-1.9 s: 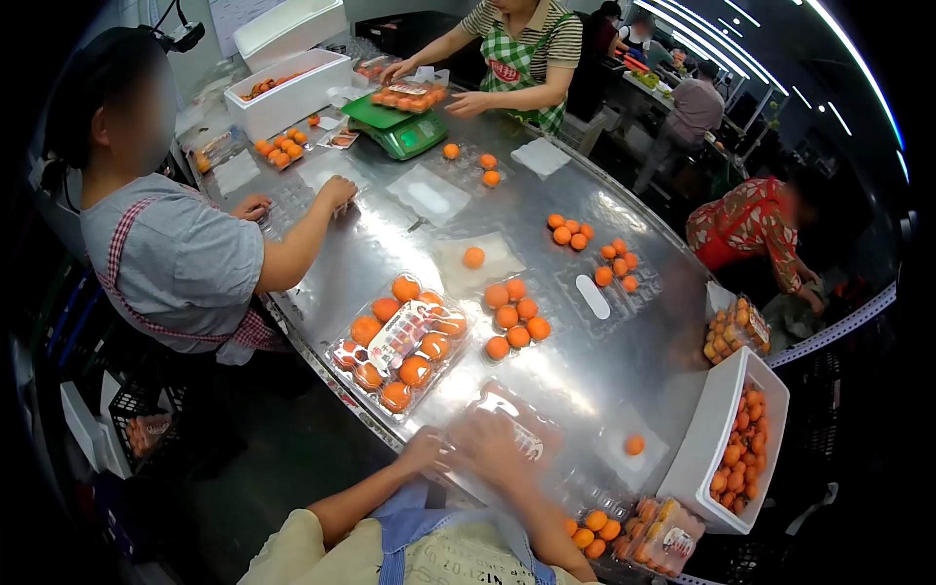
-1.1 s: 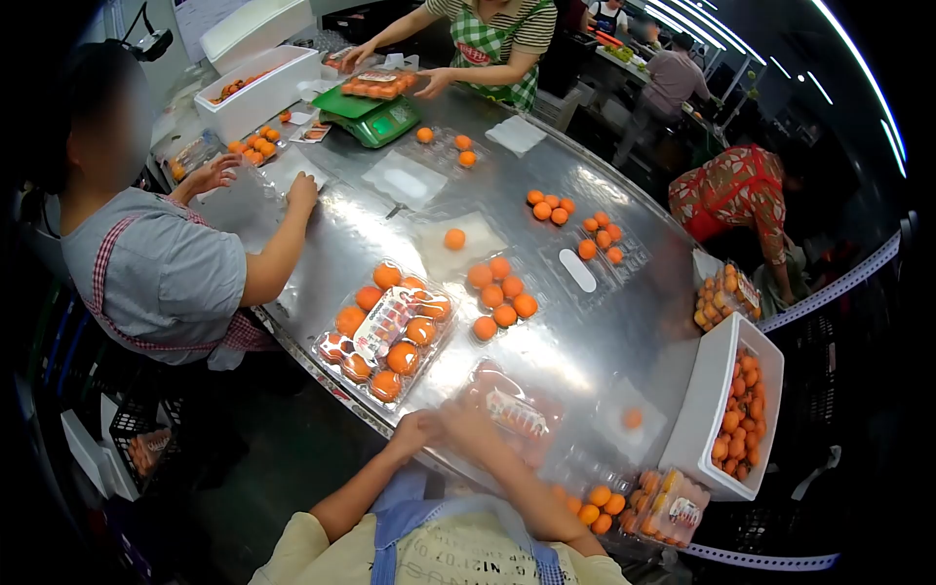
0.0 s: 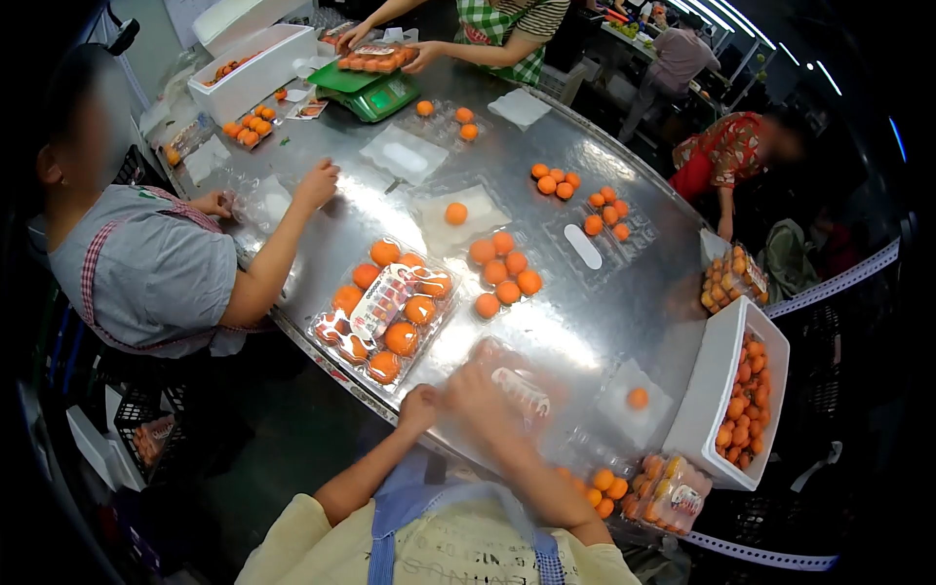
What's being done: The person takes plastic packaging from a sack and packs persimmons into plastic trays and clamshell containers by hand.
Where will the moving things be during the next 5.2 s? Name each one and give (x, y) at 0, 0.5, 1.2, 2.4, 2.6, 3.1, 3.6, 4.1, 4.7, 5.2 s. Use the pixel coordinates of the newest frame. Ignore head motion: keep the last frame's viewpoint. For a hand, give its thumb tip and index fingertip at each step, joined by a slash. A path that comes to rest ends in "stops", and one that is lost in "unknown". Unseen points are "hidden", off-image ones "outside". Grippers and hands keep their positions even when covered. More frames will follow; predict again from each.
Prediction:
left hand: (436, 404)/(436, 395) (439, 396)/(431, 376) (515, 431)/(519, 429) (531, 417)/(535, 424) (533, 393)/(540, 401) (555, 365)/(548, 353) (502, 335)/(500, 330) (537, 341)/(533, 323) (531, 346)/(519, 323) (484, 362)/(477, 343)
right hand: (455, 399)/(453, 387) (471, 419)/(475, 390) (563, 447)/(577, 429) (538, 454)/(529, 449) (533, 457)/(525, 452) (528, 473)/(527, 472) (583, 393)/(583, 389) (599, 398)/(588, 409) (591, 379)/(590, 390) (558, 400)/(570, 390)

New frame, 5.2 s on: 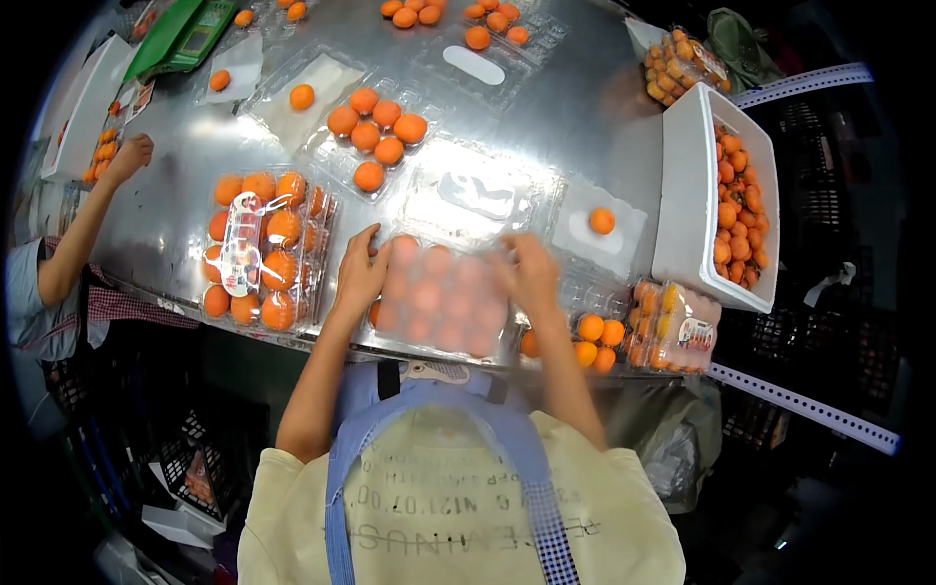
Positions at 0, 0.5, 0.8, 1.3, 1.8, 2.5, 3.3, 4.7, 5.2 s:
thin white foam sheet: (445, 298) (441, 298) (459, 203) (466, 198) (471, 191) stops
orange persimmon: (490, 312) (490, 312) (490, 312) (490, 312) (490, 312) (490, 312) (491, 314) (469, 335) (463, 329)
left hand: (387, 246)/(374, 226) (371, 279)/(374, 267) (371, 281)/(373, 271) (361, 267)/(368, 262) (363, 268)/(367, 262) (368, 284)/(367, 273) (415, 312)/(419, 295) (462, 349)/(465, 307) (457, 344)/(461, 300)
right hand: (493, 259)/(505, 241) (444, 331)/(444, 315) (495, 199)/(500, 190) (476, 173)/(480, 166) (474, 208)/(472, 191) (487, 327)/(511, 300) (487, 327)/(505, 305) (473, 340)/(475, 306) (464, 347)/(468, 300)

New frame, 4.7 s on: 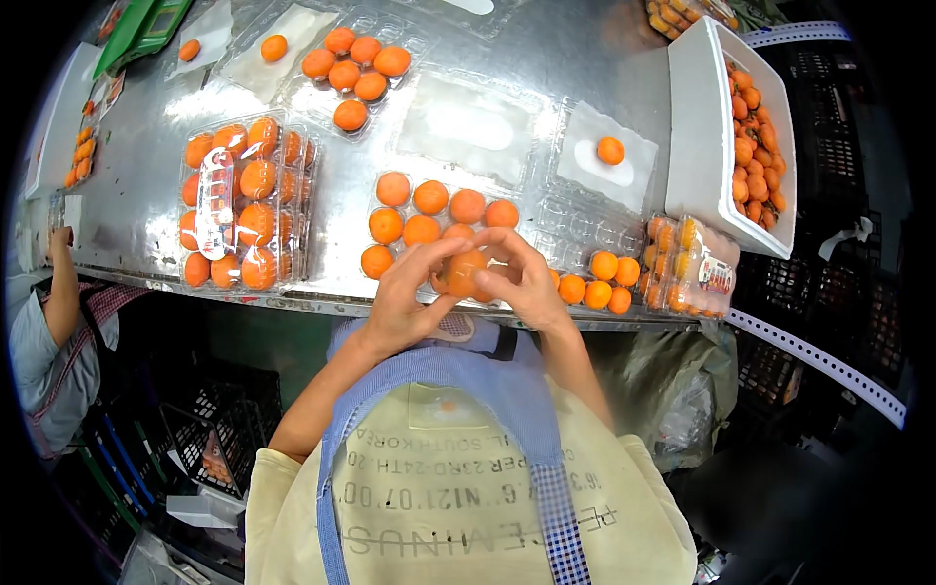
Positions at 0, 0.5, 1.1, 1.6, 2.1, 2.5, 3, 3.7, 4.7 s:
orange persimmon: (467, 272) (459, 266) (554, 213) hidden hidden hidden hidden hidden hidden
orange persimmon: (484, 286) (484, 286) (484, 286) (484, 286) (484, 286) (484, 286) (484, 285) (478, 275) (761, 89)
left hand: (461, 292)/(461, 241) (455, 286)/(455, 234) (450, 271)/(443, 225) (437, 273)/(430, 242) (465, 294)/(453, 272) (408, 308)/(389, 290) (365, 274)/(355, 256) (456, 271)/(466, 247) (425, 242)/(435, 228)
right hand: (473, 280)/(473, 241) (464, 289)/(465, 234) (575, 210)/(550, 210) (770, 111)/(760, 101) (580, 199)/(569, 178) (580, 232)/(572, 214) (487, 302)/(493, 267) (470, 294)/(498, 248) (770, 106)/(758, 90)

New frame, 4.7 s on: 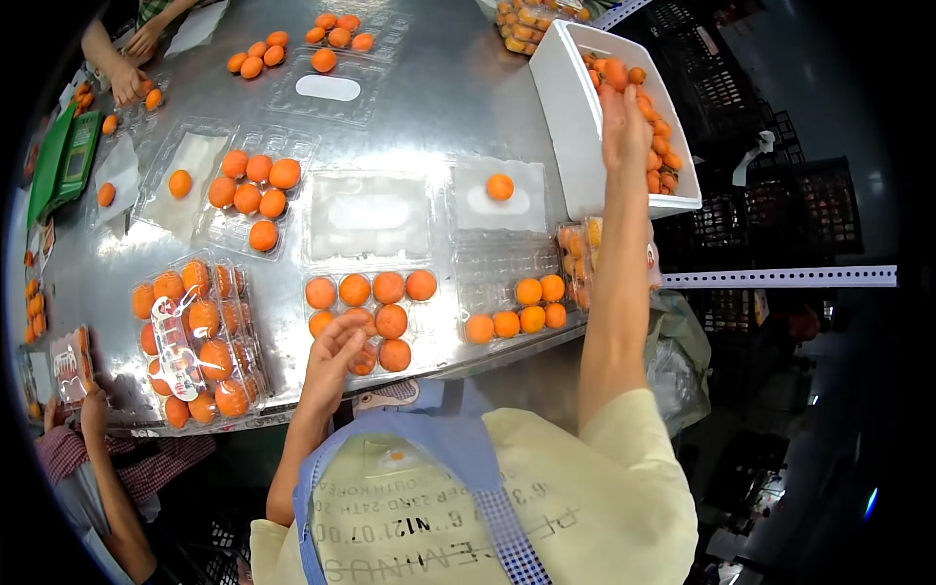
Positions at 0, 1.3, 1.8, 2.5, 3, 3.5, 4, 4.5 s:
orange persimmon: (393, 355) (395, 354) (419, 314) (484, 180) hidden hidden hidden hidden
orange persimmon: (390, 320) (390, 320) (390, 320) (390, 320) (390, 320) (415, 313) (565, 131) hidden
left hand: (361, 335)/(365, 319) (314, 342)/(317, 331) (354, 353)/(353, 327) (329, 346)/(329, 331) (336, 343)/(336, 328) (329, 341)/(330, 328) (327, 339)/(328, 326) (311, 342)/(311, 330)
right hand: (627, 88)/(614, 77) (398, 371)/(394, 336) (435, 301)/(405, 304) (469, 184)/(468, 168) (390, 342)/(388, 304) (421, 309)/(399, 306) (585, 137)/(563, 125) (396, 261)/(393, 234)

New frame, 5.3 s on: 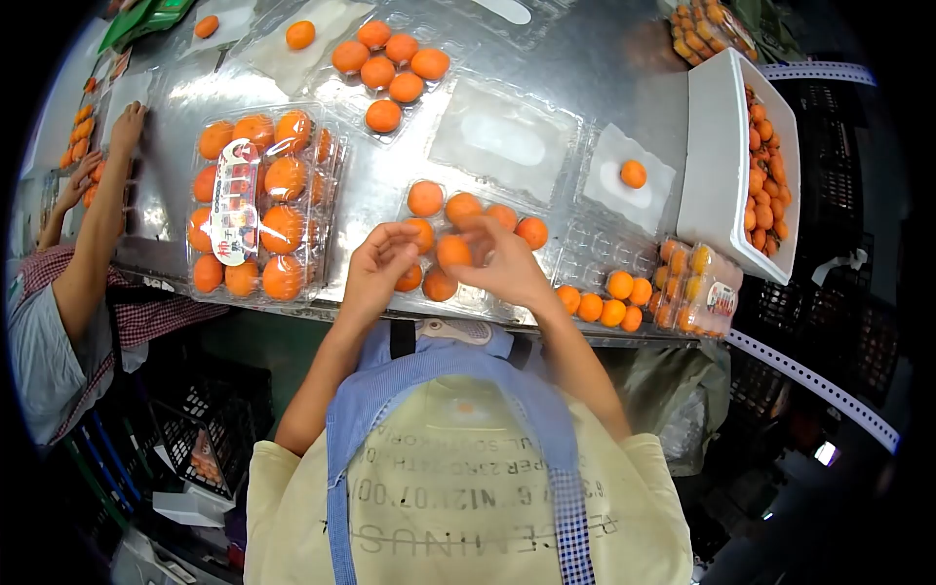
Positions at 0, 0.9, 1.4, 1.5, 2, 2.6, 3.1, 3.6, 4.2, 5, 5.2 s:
orange persimmon: (453, 252) (456, 261) (444, 261) (449, 261) (437, 256) (451, 261) (457, 301) (505, 318) (552, 318) (437, 290) (410, 276)
left hand: (418, 253)/(417, 228) (436, 267)/(448, 243) (412, 236)/(451, 263) (421, 242)/(448, 256) (419, 242)/(444, 249) (423, 257)/(445, 246) (441, 311)/(443, 279) (460, 342)/(473, 315) (548, 334)/(538, 300) (418, 266)/(447, 266) (390, 242)/(421, 243)
right hand: (457, 266)/(466, 233) (472, 253)/(465, 231) (441, 292)/(452, 231) (444, 291)/(457, 232) (437, 291)/(451, 227) (457, 299)/(464, 236) (478, 327)/(470, 277) (524, 355)/(503, 294) (563, 353)/(578, 304) (482, 319)/(479, 289) (460, 314)/(456, 286)

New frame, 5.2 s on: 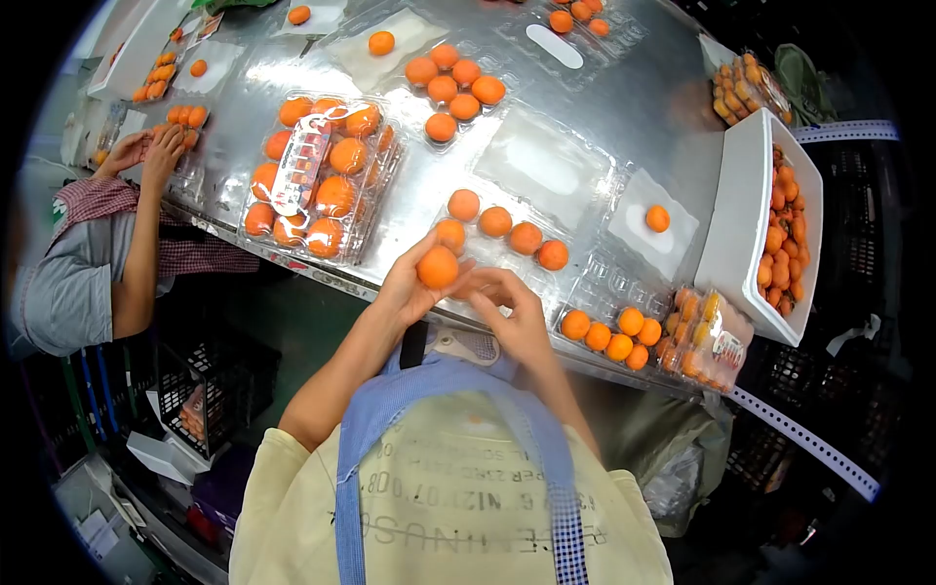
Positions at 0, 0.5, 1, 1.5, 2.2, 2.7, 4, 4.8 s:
orange persimmon: (437, 266) (441, 241) (457, 257) (458, 257) (493, 244) (486, 239) (469, 264) (745, 170)
left hand: (426, 229)/(453, 238) (419, 215)/(456, 218) (446, 227)/(476, 234) (441, 225)/(474, 237) (440, 217)/(464, 223) (481, 262)/(476, 214) (466, 251)/(483, 225) (453, 232)/(460, 219)
right hand: (473, 300)/(475, 275) (476, 270)/(483, 242) (471, 265)/(481, 242) (457, 275)/(471, 238) (499, 237)/(483, 228) (519, 226)/(474, 227) (483, 286)/(468, 240) (750, 188)/(741, 174)

